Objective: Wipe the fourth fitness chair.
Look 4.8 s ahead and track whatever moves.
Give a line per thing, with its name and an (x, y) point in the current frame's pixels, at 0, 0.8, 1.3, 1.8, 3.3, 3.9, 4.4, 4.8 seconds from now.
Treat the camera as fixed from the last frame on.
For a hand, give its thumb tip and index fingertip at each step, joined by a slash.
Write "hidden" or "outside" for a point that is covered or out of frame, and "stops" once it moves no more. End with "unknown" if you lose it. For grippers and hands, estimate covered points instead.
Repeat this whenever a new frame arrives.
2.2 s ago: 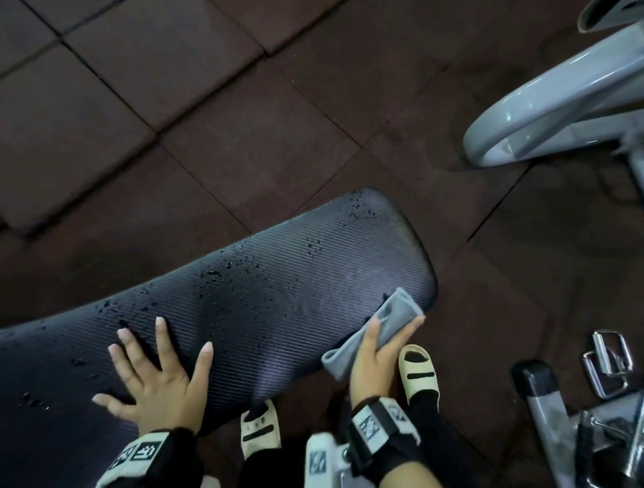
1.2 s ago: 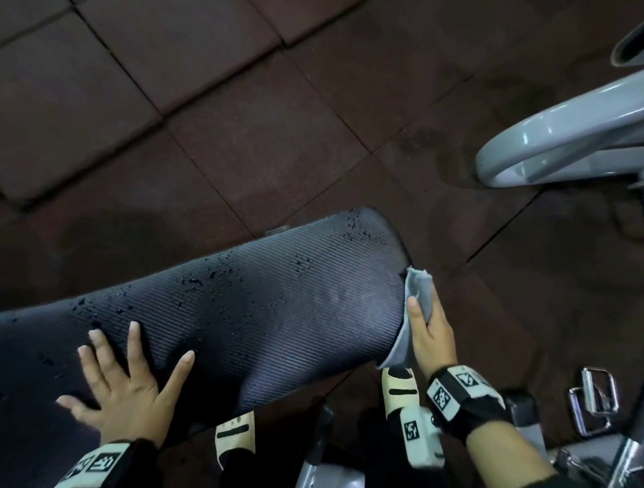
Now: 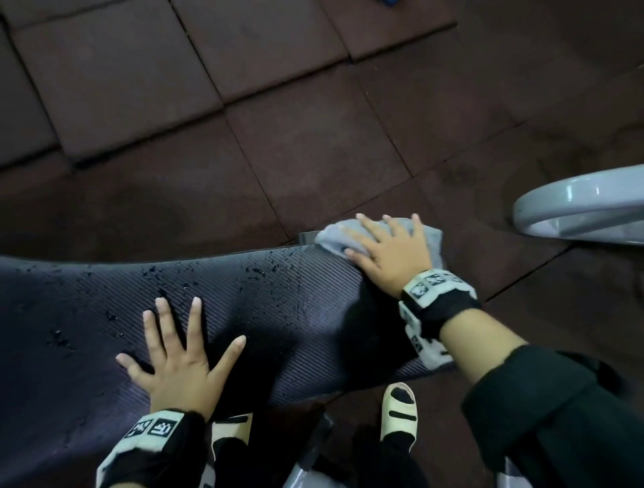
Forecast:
light gray cleaning cloth: (382, 241) (386, 248) (340, 269) (393, 242) (412, 311) (332, 304) (263, 275) (342, 304)
left hand: (242, 339)/(198, 298) (243, 337)/(199, 297) (244, 334)/(200, 296) (246, 334)/(200, 298) (199, 365)/(167, 318) (131, 379)/(98, 333) (132, 374)/(98, 332) (133, 373)/(100, 332)
right hand: (349, 252)/(345, 227) (357, 263)/(349, 234) (308, 299)/(298, 262) (370, 255)/(348, 232) (426, 326)/(407, 280) (325, 326)/(323, 285) (231, 295)/(221, 270) (326, 328)/(299, 308)

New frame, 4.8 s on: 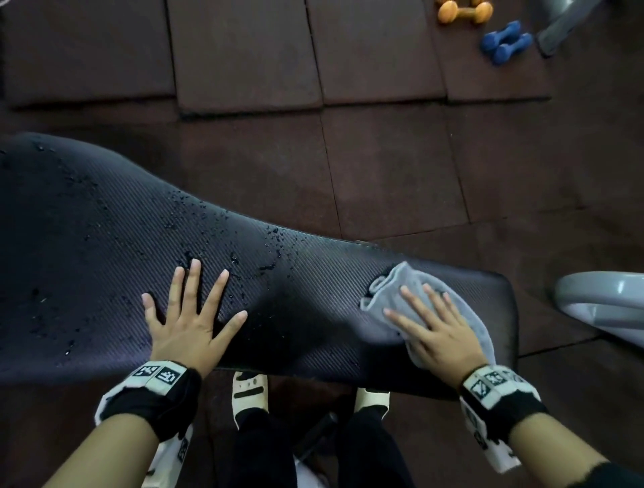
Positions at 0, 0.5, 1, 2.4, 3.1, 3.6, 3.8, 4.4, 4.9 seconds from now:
light gray cleaning cloth: (428, 314) (360, 312) (369, 268) (352, 252) (378, 316) (365, 365) (358, 340) (376, 372) (313, 356)
left hand: (242, 312)/(221, 268) (241, 310)/(221, 268) (242, 311)/(221, 269) (243, 310)/(222, 268) (147, 337)/(131, 298) (152, 336)/(131, 303) (153, 337)/(131, 303) (154, 343)/(131, 309) (156, 344)/(132, 309)
right hand: (405, 330)/(386, 306) (343, 345)/(314, 323) (342, 282)/(328, 256) (334, 252)/(329, 229) (349, 331)/(345, 295) (346, 397)/(315, 380) (342, 357)/(329, 322) (357, 393)/(334, 384) (302, 381)/(268, 377)

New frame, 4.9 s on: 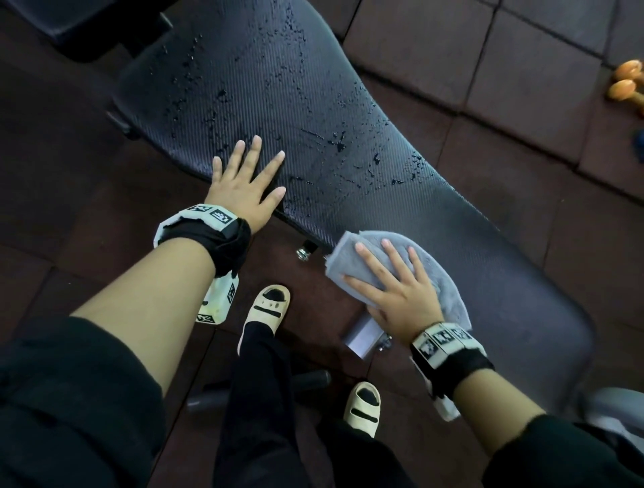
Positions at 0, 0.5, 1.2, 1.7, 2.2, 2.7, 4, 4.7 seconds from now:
light gray cleaning cloth: (395, 277) (386, 268) (377, 256) (428, 242) (387, 239) (376, 242) (396, 136) (368, 115)
left hand: (281, 187)/(279, 150) (281, 188)/(279, 150) (282, 191)/(278, 153) (281, 192)/(274, 151) (285, 187)/(277, 152) (283, 151)/(270, 105) stops
right hand: (371, 294)/(348, 272) (348, 289)/(339, 266) (379, 247)/(365, 237) (503, 262)/(487, 266) (390, 248)/(390, 218) (363, 264)/(360, 230) (388, 137)/(389, 125) (358, 116)/(366, 103)

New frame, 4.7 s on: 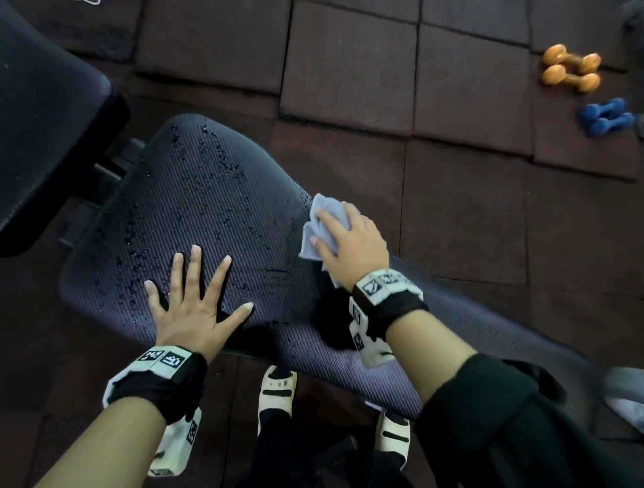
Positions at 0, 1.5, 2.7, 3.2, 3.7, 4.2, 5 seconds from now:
light gray cleaning cloth: (326, 231) (425, 282) (350, 356) (259, 292) (338, 334) (228, 330) (234, 328)
left hand: (251, 304)/(226, 255) (255, 301)/(224, 253) (404, 389)/(382, 354) (307, 292)/(279, 266) (388, 338)/(360, 309) (279, 311)/(240, 295) (280, 308)/(230, 298)
right hand: (316, 239)/(321, 217) (417, 282)/(417, 265) (425, 325)/(425, 292) stops

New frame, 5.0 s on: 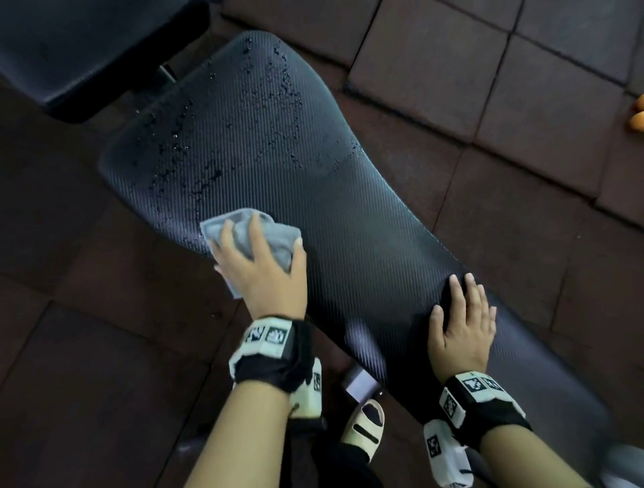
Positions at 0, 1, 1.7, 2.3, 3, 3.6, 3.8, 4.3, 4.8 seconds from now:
light gray cleaning cloth: (251, 244) (165, 230) (113, 171) (187, 212) (207, 192) (157, 132) (212, 165) (227, 207) (212, 213)
left hand: (300, 240)/(255, 215) (165, 204)/(116, 225) (124, 152)/(82, 153) (219, 233)/(198, 194) (243, 208)/(232, 169) (200, 119)/(171, 96) (257, 180)/(238, 144) (186, 163)/(175, 134) (155, 151)/(140, 120)
right hand: (438, 308)/(452, 278) (367, 223)/(403, 193) (367, 224)/(406, 196) (369, 226)/(404, 197) (368, 226)/(404, 197) (369, 225)/(405, 197) (370, 225)/(405, 197) (369, 226)/(404, 198) (183, 249)/(188, 197)

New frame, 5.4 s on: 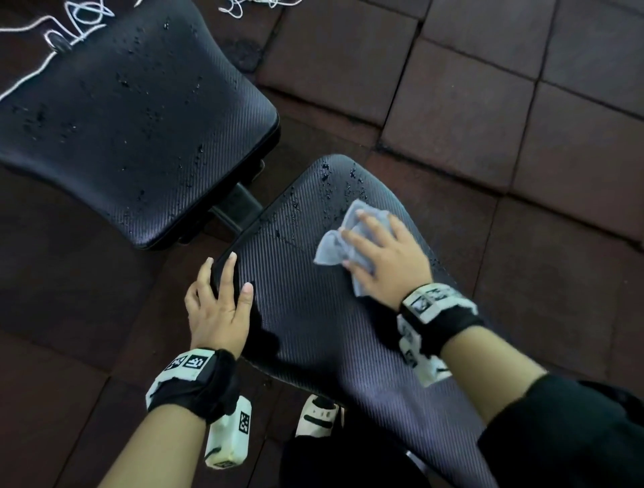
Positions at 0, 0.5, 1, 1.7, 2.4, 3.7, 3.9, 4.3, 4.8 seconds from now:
light gray cleaning cloth: (356, 241) (361, 301) (414, 253) (399, 234) (395, 206) (340, 173) (302, 200) (360, 202) (300, 217)
right hand: (349, 261)/(347, 233) (342, 330)/(337, 300) (405, 263)/(404, 239) (394, 236)/(399, 207) (386, 199)/(387, 191) (321, 175)/(329, 160) (282, 212)/(280, 190) (346, 217)/(344, 194) (298, 235)/(279, 216)

